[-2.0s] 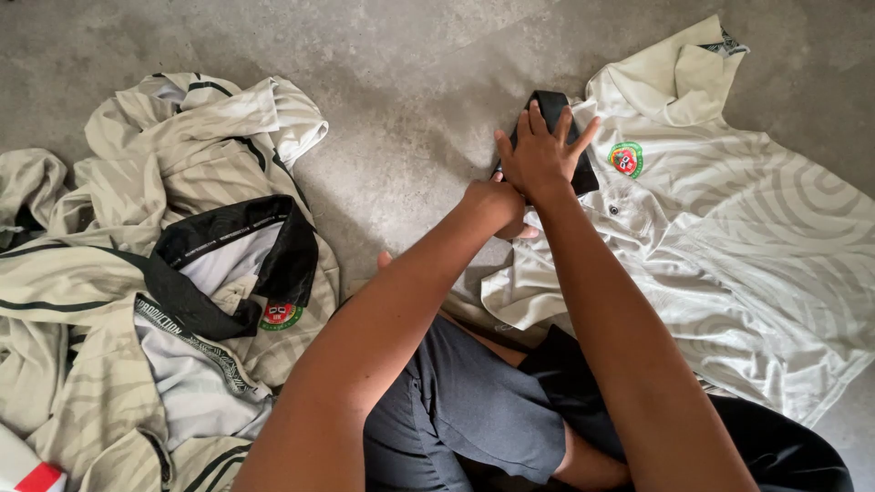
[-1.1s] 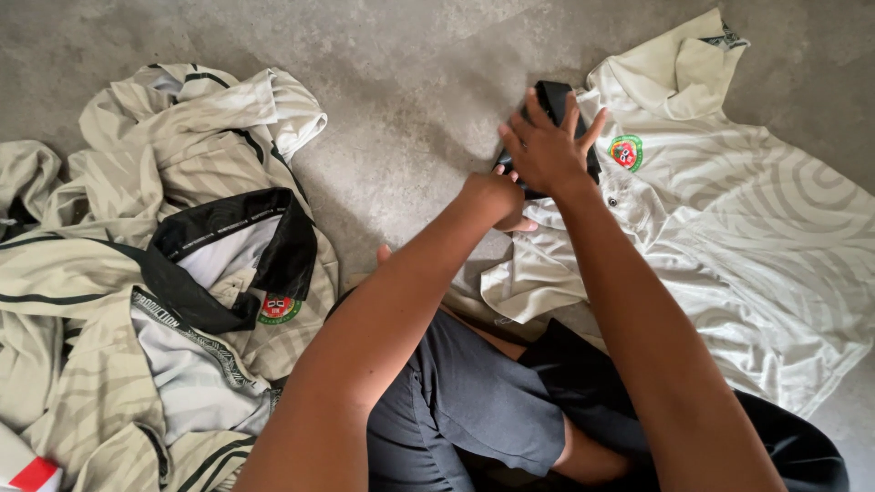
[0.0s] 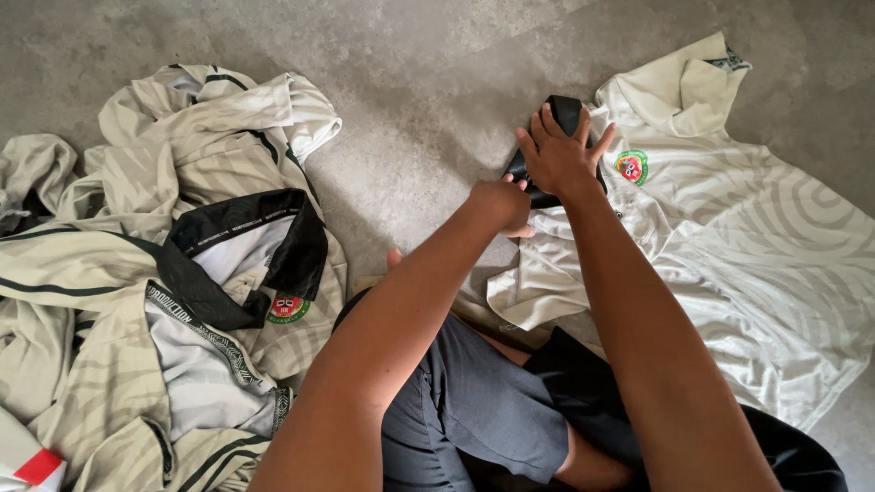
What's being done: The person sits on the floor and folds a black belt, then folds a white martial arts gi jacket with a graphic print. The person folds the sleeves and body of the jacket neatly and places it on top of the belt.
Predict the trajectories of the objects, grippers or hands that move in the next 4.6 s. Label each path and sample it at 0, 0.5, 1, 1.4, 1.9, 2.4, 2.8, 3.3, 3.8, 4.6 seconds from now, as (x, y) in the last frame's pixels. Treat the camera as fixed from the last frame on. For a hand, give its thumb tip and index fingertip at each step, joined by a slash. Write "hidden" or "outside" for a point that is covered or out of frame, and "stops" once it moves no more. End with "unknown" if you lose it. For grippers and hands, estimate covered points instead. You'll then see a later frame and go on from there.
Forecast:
left hand: (533, 229)/(521, 214) (534, 232)/(527, 189) (529, 226)/(511, 222) (528, 223)/(524, 194) (531, 224)/(535, 189) (534, 232)/(521, 222) (546, 222)/(534, 181) (524, 226)/(527, 203) stops
right hand: (521, 129)/(537, 115) (539, 196)/(530, 153) (549, 160)/(544, 117) (550, 162)/(532, 126) (534, 189)/(529, 152) (551, 154)/(545, 113) (538, 192)/(525, 162) (553, 163)/(550, 117) (551, 166)/(537, 124) (558, 155)/(551, 115)

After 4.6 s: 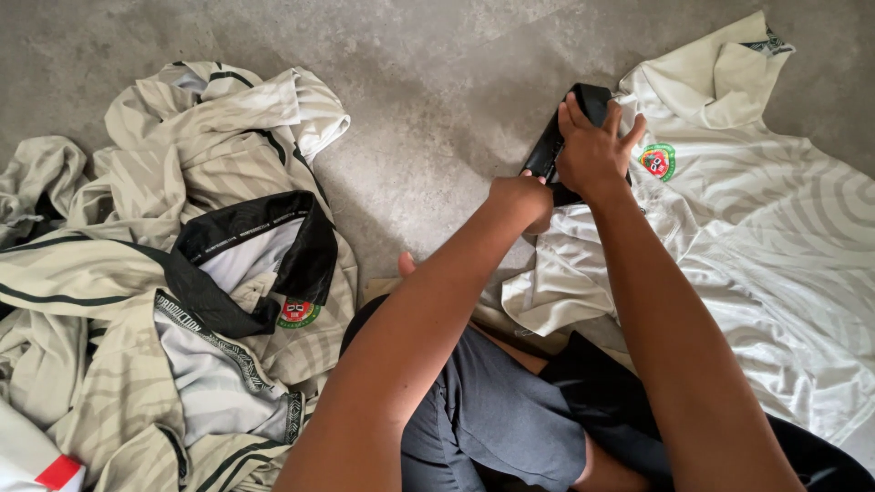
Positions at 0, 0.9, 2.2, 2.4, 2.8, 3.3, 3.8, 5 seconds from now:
white short-sleeved polo shirt with black collar and graphic print: (714, 241) (715, 244) (756, 258) (749, 250) (740, 238) (744, 242) (747, 243) (738, 245)
left hand: (532, 219)/(543, 194) (544, 214)/(543, 187) (595, 209)/(592, 189) (592, 188)/(591, 186) (583, 196)/(579, 188) (596, 188)/(587, 194) (603, 182)/(604, 183) (545, 190)/(533, 184)
right hand: (573, 151)/(565, 108) (529, 172)/(558, 124) (620, 212)/(629, 181) (618, 199)/(621, 181) (615, 186)/(619, 170) (614, 194)/(617, 174) (609, 187)/(611, 172) (612, 186)/(612, 181)

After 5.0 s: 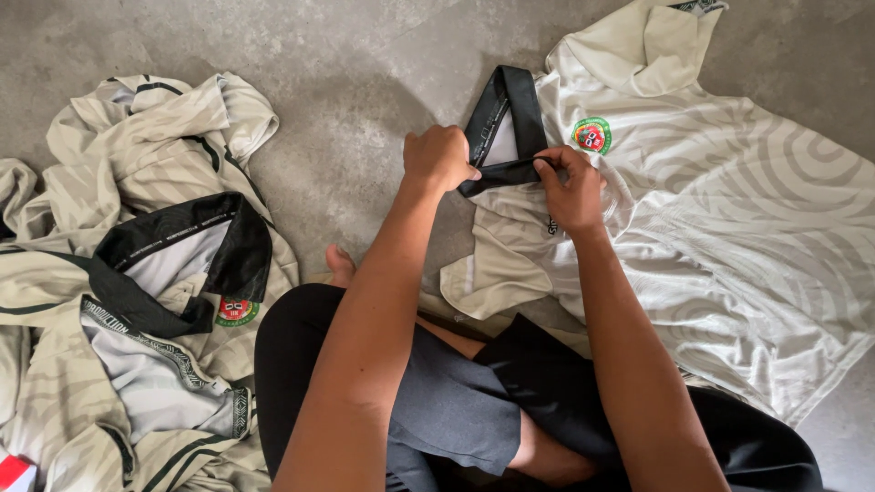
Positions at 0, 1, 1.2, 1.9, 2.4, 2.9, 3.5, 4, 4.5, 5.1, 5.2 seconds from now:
white short-sleeved polo shirt with black collar and graphic print: (666, 213) (663, 210) (662, 211) (665, 211) (665, 210) (663, 216) (666, 216) (668, 221) (662, 228) (685, 239) (686, 241)
left hand: (475, 173)/(463, 167) (507, 171)/(501, 179) (490, 179)/(485, 177) (472, 179)/(454, 151) (489, 189)/(462, 156) (484, 187)/(462, 163) (484, 189)/(472, 158) (487, 180)/(487, 182) (490, 193)/(484, 185) (476, 207)/(471, 203) (495, 238)/(484, 226)
right hand: (538, 163)/(538, 158) (529, 164)/(533, 156) (532, 165)/(533, 157) (537, 164)/(536, 157) (562, 155)/(566, 140) (465, 217)/(495, 172) (474, 208)/(512, 165) (483, 211)/(512, 164) (478, 221)/(521, 160) (622, 226)/(617, 212) (664, 253)/(660, 240)

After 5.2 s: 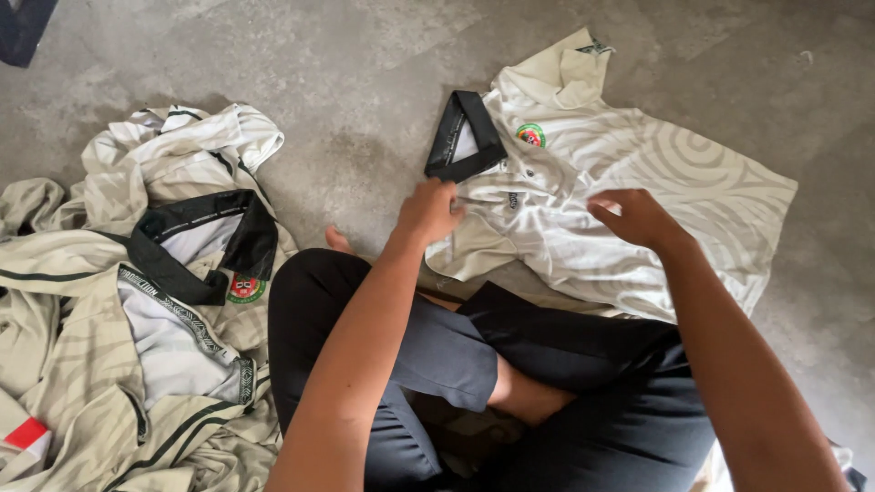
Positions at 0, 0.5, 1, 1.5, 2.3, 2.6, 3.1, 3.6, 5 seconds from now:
white short-sleeved polo shirt with black collar and graphic print: (602, 195) (600, 202) (583, 197) (564, 186) stops
left hand: (462, 211)/(452, 205) (468, 247)/(469, 238) (449, 207)/(438, 203) (440, 160)/(435, 147) (444, 153)/(443, 156) (439, 158)/(442, 160) (444, 159)/(445, 173) (446, 171)/(437, 150) (446, 191)/(437, 163)
right hand: (590, 209)/(586, 203) (638, 268)/(640, 262) (592, 238)/(592, 230) (479, 152)/(476, 144) (461, 152)/(461, 146) (461, 153)/(464, 154) (459, 166)/(461, 161) (468, 173)/(463, 138) (439, 194)/(449, 158)

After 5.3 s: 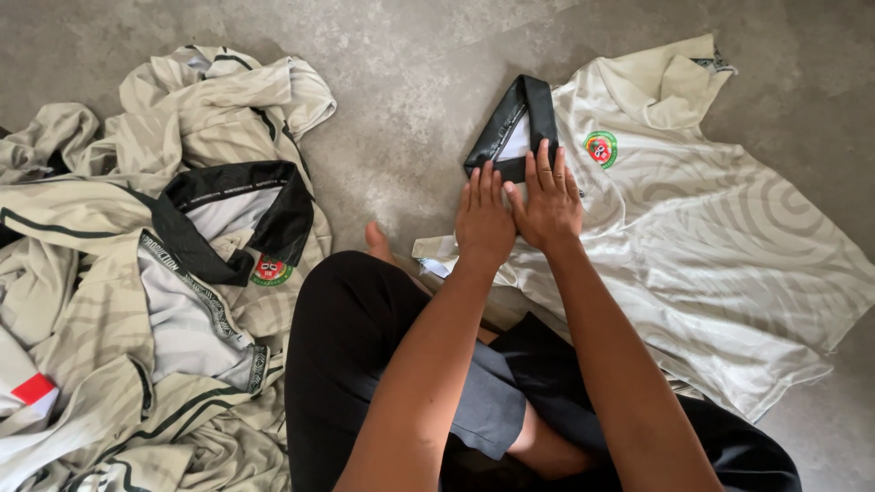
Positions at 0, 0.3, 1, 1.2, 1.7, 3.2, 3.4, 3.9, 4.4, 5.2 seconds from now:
white short-sleeved polo shirt with black collar and graphic print: (644, 223) (644, 223) (644, 223) (644, 223) (644, 223) (662, 241) (661, 249) (645, 254) (595, 278) (580, 262)
left hand: (512, 207)/(497, 173) (511, 211)/(496, 175) (499, 201)/(491, 173) (499, 204)/(490, 173) (512, 214)/(491, 175) (497, 269)/(481, 243) (499, 267)/(496, 233) (474, 247)/(476, 235) (466, 277)/(473, 204) (490, 209)/(448, 173)
right hand: (505, 187)/(529, 154) (492, 193)/(494, 159) (501, 191)/(528, 157) (508, 181)/(544, 152) (546, 162)/(570, 143) (694, 347)/(712, 337) (702, 328)/(715, 316) (681, 390)/(706, 367) (713, 341)/(727, 331) (746, 343)/(753, 316)

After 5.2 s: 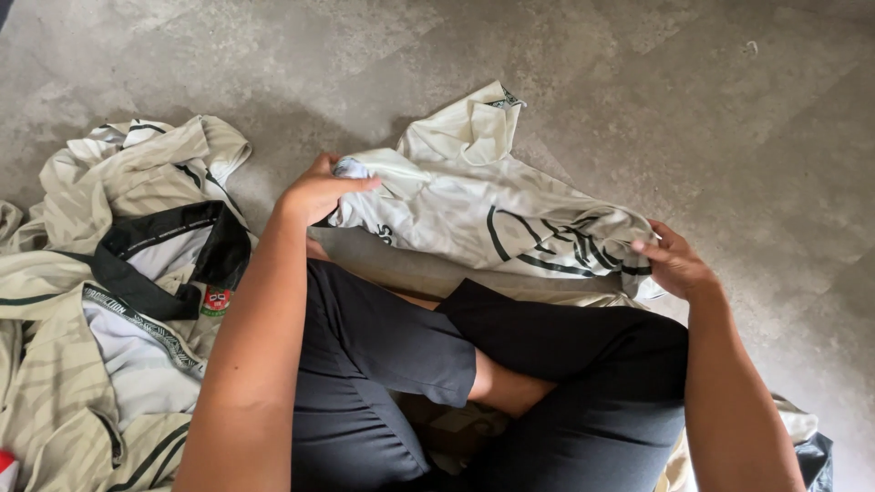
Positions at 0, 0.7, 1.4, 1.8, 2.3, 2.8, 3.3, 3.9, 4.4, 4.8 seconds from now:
white short-sleeved polo shirt with black collar and graphic print: (485, 216) (489, 220) (498, 212) (517, 160) (513, 164) (514, 142) (519, 141) (509, 170) (500, 189) (500, 189)
left hand: (388, 181)/(353, 168) (379, 212)/(371, 197) (373, 137)/(387, 92) (395, 161)/(350, 145) (379, 221)/(360, 198) (391, 148)/(369, 129) (382, 124)/(384, 128) (392, 184)/(372, 173) (392, 223)/(334, 209) (380, 117)/(364, 122)
right hand: (629, 243)/(631, 223) (624, 241)/(627, 206) (666, 198)/(661, 195) (615, 207)/(653, 211) (626, 244)/(630, 241) (697, 182)/(638, 213) (673, 202)/(662, 180) (648, 229)/(658, 220) (642, 270)/(667, 265) (667, 176)/(673, 200)

